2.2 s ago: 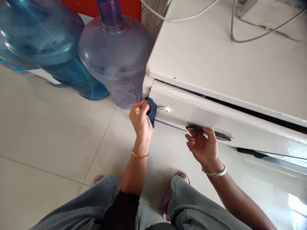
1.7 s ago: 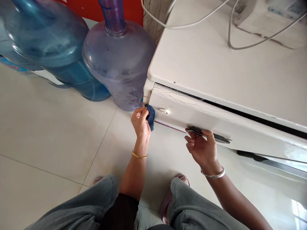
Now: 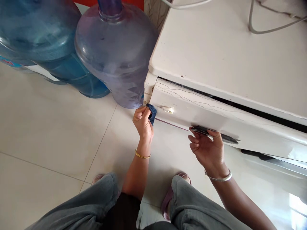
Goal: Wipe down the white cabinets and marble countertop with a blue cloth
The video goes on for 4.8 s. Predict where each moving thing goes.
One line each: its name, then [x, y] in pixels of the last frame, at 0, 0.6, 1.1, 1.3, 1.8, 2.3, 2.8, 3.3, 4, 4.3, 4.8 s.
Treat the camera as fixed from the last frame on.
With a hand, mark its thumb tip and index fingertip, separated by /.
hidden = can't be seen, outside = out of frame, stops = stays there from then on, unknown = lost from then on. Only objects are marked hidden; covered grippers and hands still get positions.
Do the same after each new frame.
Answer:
blue cloth: [152, 114] [151, 110] [153, 114] [153, 110] [153, 111] [153, 113] [153, 107] [155, 113] [155, 113] [157, 110] [157, 110]
left hand: [151, 104]/[146, 108] [149, 103]/[145, 106] [152, 103]/[146, 107] [151, 102]/[146, 105] [151, 99]/[146, 104] [150, 98]/[146, 104] [151, 98]/[146, 103] [154, 100]/[149, 105] [153, 99]/[148, 103] [155, 98]/[149, 102] [156, 100]/[150, 104]

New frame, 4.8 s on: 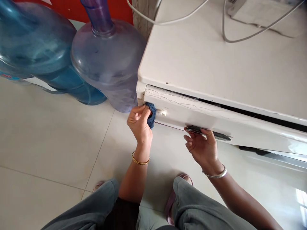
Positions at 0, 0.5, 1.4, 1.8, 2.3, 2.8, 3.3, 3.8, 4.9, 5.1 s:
blue cloth: [151, 114] [152, 117] [151, 112] [148, 116] [153, 117] [145, 117] [150, 117] [156, 118] [145, 118] [142, 117]
white drawer with black handle: [209, 121] [210, 121] [209, 121] [211, 122] [213, 122] stops
left hand: [149, 105]/[144, 109] [150, 107]/[146, 110] [151, 102]/[145, 106] [153, 103]/[150, 103] [152, 103]/[149, 108] [149, 101]/[146, 107] [153, 101]/[150, 108] [153, 102]/[150, 109] [141, 101]/[140, 106] [139, 105]/[137, 108]

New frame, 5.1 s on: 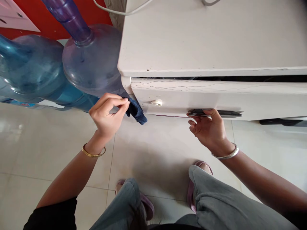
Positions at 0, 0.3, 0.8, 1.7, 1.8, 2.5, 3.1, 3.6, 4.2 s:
blue cloth: [136, 111] [144, 108] [153, 110] [144, 116] [146, 120] [158, 133] [165, 128] [159, 133] [164, 129]
left hand: [131, 100]/[130, 103] [143, 96]/[140, 96] [145, 96]/[141, 100] [134, 112]/[133, 114] [136, 119]/[135, 122] [150, 128]/[143, 110] [152, 124]/[151, 122] [147, 127]/[152, 117] [145, 124]/[148, 119]
right hand: [202, 109]/[196, 110] [202, 107]/[196, 111] [202, 109]/[197, 111] [195, 115]/[191, 117] [186, 127]/[185, 121] [164, 134]/[164, 134] [168, 136]/[176, 136] [175, 144]/[169, 141] [180, 126]/[180, 123]

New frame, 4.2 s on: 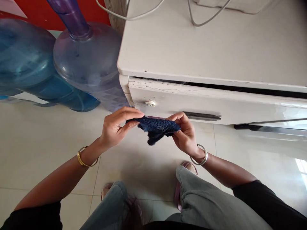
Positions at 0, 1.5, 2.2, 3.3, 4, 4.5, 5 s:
blue cloth: [156, 128] [133, 122] [134, 110] [137, 112] [141, 111] [143, 114] [144, 114]
left hand: [139, 122]/[142, 117] [133, 111]/[129, 103] [132, 106]/[129, 104] [133, 110]/[134, 106] [136, 109]/[136, 110] [137, 111]/[137, 112] [138, 111]/[137, 110]
right hand: [171, 125]/[171, 123] [151, 139]/[147, 131] [153, 120]/[152, 107] [158, 117]/[160, 115] stops

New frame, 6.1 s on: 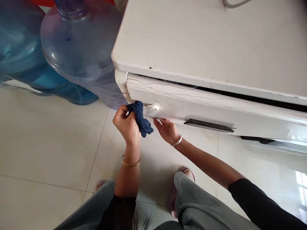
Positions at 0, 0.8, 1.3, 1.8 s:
blue cloth: [141, 118] [149, 132] [156, 138] [159, 132]
left hand: [137, 107]/[133, 112] [153, 130]/[152, 129] [148, 140]/[152, 143] [141, 133]/[146, 129]
right hand: [161, 119]/[162, 116] [158, 141]/[161, 123] [159, 139]/[159, 132] [161, 129]/[159, 128]

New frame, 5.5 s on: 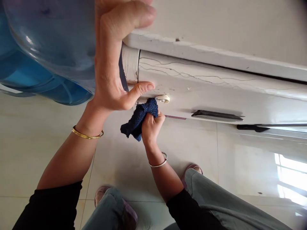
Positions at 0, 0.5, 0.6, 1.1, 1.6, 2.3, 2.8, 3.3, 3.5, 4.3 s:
blue cloth: [140, 118] [136, 117] [138, 119] [138, 120] [145, 118] [139, 119] [143, 118] [138, 112] [140, 112] [127, 113]
left hand: [153, 92]/[160, 17] [147, 96]/[155, 17] [150, 97]/[156, 20] [155, 94]/[159, 18] [154, 89]/[164, 17] [144, 92]/[153, 19] [125, 92]/[150, 22] [148, 87]/[154, 25] [146, 87]/[153, 27] [148, 80]/[154, 22]
right hand: [147, 110]/[148, 117] [144, 110]/[146, 117] [144, 110]/[145, 117] [145, 110]/[147, 118] [151, 112]/[151, 118] [151, 113]/[152, 120] [151, 112]/[149, 117] [147, 111]/[144, 116] [147, 111]/[143, 115] [137, 106]/[136, 114]

